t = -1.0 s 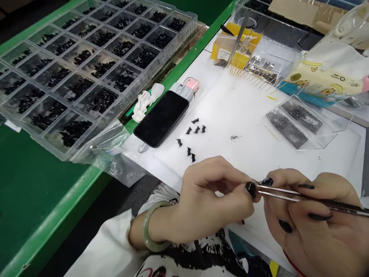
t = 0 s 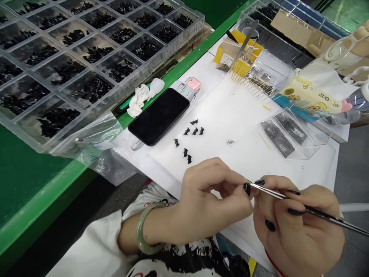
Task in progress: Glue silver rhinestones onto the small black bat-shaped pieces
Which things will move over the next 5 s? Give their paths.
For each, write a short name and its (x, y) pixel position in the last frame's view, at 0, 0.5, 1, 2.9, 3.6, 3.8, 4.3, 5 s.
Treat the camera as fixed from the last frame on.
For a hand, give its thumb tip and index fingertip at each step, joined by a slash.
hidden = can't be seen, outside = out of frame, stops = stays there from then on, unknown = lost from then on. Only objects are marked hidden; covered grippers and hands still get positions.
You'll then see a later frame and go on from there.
metal tweezers with yellow end: (314, 210) (313, 209) (313, 207) (352, 232) (368, 197) outside outside (360, 181)
small black bat-shaped piece: (250, 185) (250, 185) (249, 184) (245, 187) (249, 198) stops
left hand: (247, 186)/(253, 194) (245, 186)/(252, 197) (242, 185)/(252, 196) (235, 194)/(246, 198) (234, 198)/(253, 209) (234, 198)/(254, 207) (232, 198)/(253, 208) (233, 198)/(251, 210)
right hand: (283, 197)/(300, 204) (282, 192)/(295, 201) (283, 192)/(293, 198) (286, 197)/(294, 167) (290, 193)/(302, 200) (302, 206)/(317, 181) (293, 204)/(289, 201) (267, 189)/(273, 196)

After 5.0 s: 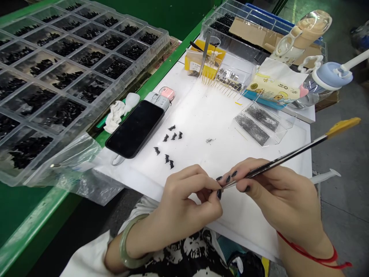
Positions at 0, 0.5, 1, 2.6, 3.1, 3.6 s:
metal tweezers with yellow end: (291, 155) (290, 153) (302, 164) hidden (261, 175) hidden
small black bat-shaped piece: (221, 190) (222, 189) (221, 177) stops
left hand: (210, 192)/(225, 199) (210, 190)/(225, 195) (218, 183)/(227, 158) (224, 180)/(222, 175) (224, 180)/(222, 175) (221, 180)/(223, 175)
right hand: (232, 177)/(235, 183) (231, 174)/(232, 181) (263, 167)/(263, 170) unknown

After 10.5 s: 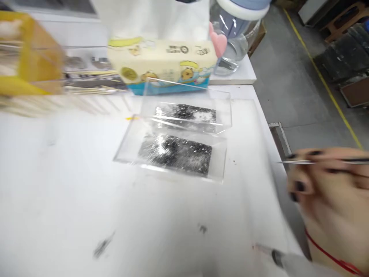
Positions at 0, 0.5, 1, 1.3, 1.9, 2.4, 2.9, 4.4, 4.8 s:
metal tweezers with yellow end: hidden (208, 274) (201, 268) (207, 265) hidden hidden hidden hidden hidden

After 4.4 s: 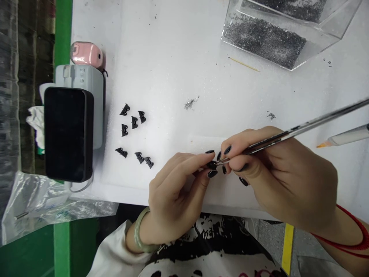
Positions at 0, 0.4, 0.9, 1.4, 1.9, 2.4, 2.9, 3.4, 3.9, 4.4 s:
metal tweezers with yellow end: (295, 132) (299, 119) outside hidden outside outside outside outside outside outside
small black bat-shaped piece: (212, 165) (212, 166) (208, 172) (203, 173) (200, 174) (202, 174) stops
left hand: (202, 172)/(217, 154) (206, 172)/(218, 155) (203, 174)/(210, 167) (200, 173)/(202, 175) (202, 174)/(198, 177) (207, 175)/(199, 174) (207, 176)/(200, 175) (209, 175)/(202, 176) (209, 176)/(201, 174) (210, 177)/(202, 177)

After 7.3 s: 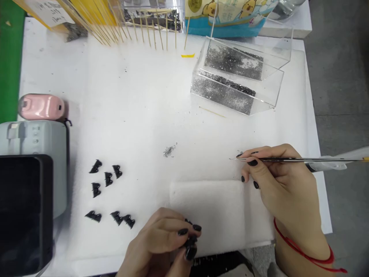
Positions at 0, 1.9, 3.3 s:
metal tweezers with yellow end: (300, 160) (250, 235) (232, 257)
right hand: (247, 155)/(255, 161) (216, 221)/(230, 235) unknown

